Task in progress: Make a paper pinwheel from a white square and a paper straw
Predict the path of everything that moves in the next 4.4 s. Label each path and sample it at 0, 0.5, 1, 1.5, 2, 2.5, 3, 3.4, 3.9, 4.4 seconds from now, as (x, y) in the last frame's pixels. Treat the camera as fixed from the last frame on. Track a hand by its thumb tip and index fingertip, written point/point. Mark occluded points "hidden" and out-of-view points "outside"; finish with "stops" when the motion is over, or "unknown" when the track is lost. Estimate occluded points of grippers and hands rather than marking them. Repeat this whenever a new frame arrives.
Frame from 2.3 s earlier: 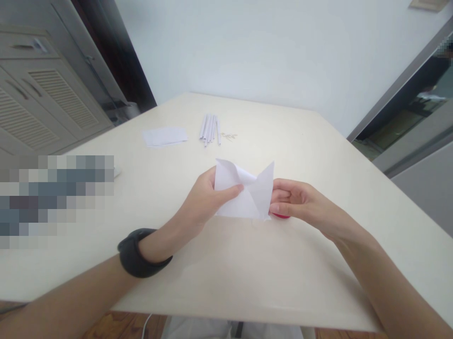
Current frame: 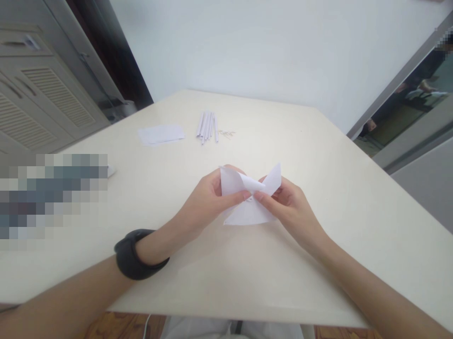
white paper pinwheel: (250, 196) (250, 197) (250, 197) (249, 198) (249, 197) (247, 197) (242, 190) (246, 193) stops
right hand: (259, 191)/(255, 192) (258, 192)/(255, 194) (257, 190)/(256, 195) (258, 192)/(258, 197) (257, 194)/(258, 197) (275, 192)/(292, 167) (248, 219)/(242, 222) (259, 198)/(256, 200) stops

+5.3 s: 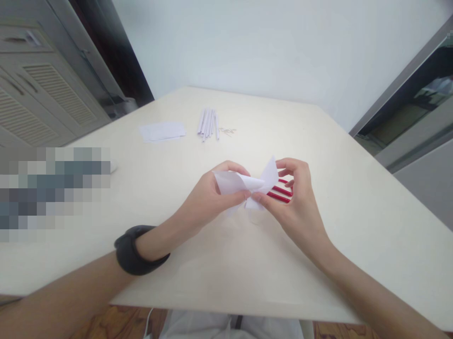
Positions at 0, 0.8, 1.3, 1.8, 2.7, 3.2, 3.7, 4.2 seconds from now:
white paper pinwheel: (251, 189) (251, 193) (252, 193) (252, 191) (259, 184) stops
left hand: (252, 191)/(247, 181) (252, 193)/(249, 180) (251, 193)/(249, 180) (252, 194)/(248, 181) (238, 169)/(237, 172) (237, 171)/(235, 169) (237, 175)/(237, 169) (237, 185)/(246, 180)
right hand: (259, 194)/(275, 169) (259, 190)/(254, 191) (259, 190)/(253, 190) (257, 193)/(254, 195) (265, 180)/(262, 188) (267, 181)/(261, 191) stops

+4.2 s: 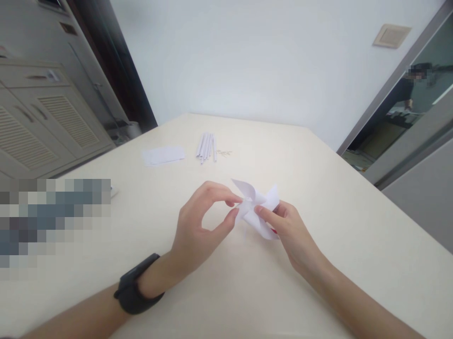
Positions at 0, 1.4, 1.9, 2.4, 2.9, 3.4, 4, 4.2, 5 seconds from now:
white paper pinwheel: (255, 207) (250, 211) stops
left hand: (232, 209)/(240, 205) (242, 206)/(241, 206) (244, 211)/(238, 213) (244, 212)/(240, 209) (243, 210)/(239, 210) (245, 212)/(243, 201) (247, 215)/(249, 201) stops
right hand: (258, 207)/(254, 216) (256, 211)/(254, 216) (255, 211)/(250, 215) stops

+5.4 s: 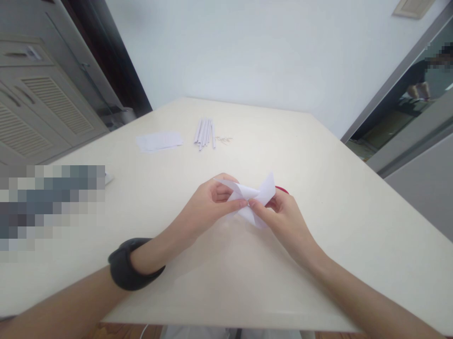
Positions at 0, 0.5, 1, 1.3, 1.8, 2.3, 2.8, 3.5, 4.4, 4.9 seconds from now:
left hand: (250, 200)/(244, 192) (250, 198)/(247, 189) (250, 199)/(244, 192) (249, 196)/(247, 188) (251, 201)/(250, 189) (249, 204)/(246, 195) (250, 204)/(243, 193) (244, 189)/(243, 194) (245, 193)/(239, 191) (245, 195)/(243, 197)
right hand: (252, 201)/(251, 205) (253, 201)/(253, 207) (252, 202)/(252, 206) (257, 199)/(253, 201) (259, 197)/(253, 200) (255, 202)/(251, 201) (254, 204)/(253, 205) (261, 198)/(256, 202) stops

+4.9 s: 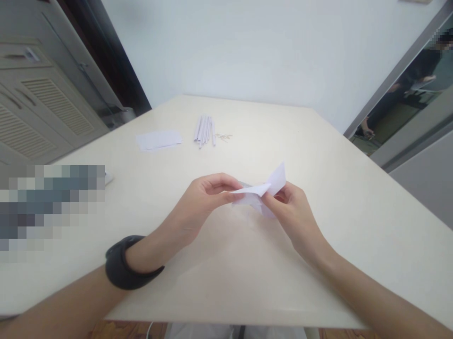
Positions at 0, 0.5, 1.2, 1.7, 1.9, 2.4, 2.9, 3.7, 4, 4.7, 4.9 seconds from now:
left hand: (245, 192)/(243, 194) (244, 186)/(239, 191) (252, 198)/(250, 194) (253, 202)/(243, 190) (251, 200)/(246, 186) (251, 196)/(243, 182) (247, 195)/(244, 183) (250, 197)/(246, 186) (234, 177)/(242, 183) (253, 205)/(246, 194) (253, 204)/(248, 193)
right hand: (262, 193)/(260, 198) (260, 196)/(256, 198) (262, 191)/(258, 194) (255, 198)/(255, 199) (256, 197)/(253, 199) (255, 198)/(253, 199) (254, 198)/(253, 198) (255, 198)/(251, 197) (260, 195)/(254, 193) (259, 196)/(256, 199) (256, 197)/(255, 198)

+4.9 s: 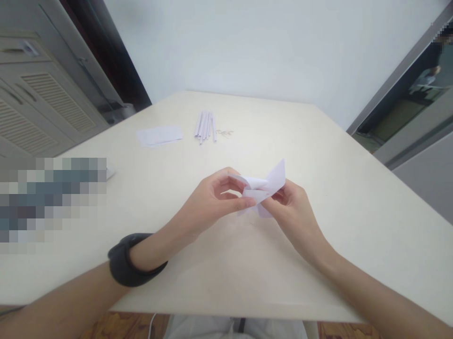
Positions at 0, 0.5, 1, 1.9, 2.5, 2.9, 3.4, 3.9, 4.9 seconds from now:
white paper pinwheel: (260, 191) (256, 189) (256, 190) (255, 191) (253, 192) (252, 192) (252, 193) (251, 193) (249, 196)
left hand: (255, 200)/(250, 189) (250, 192)/(250, 183) (253, 196)/(250, 186) (252, 195)/(244, 184) (252, 191)/(246, 183) (251, 191)/(245, 182) (251, 191)/(246, 183) (250, 191)/(246, 182) (245, 194)/(242, 181)

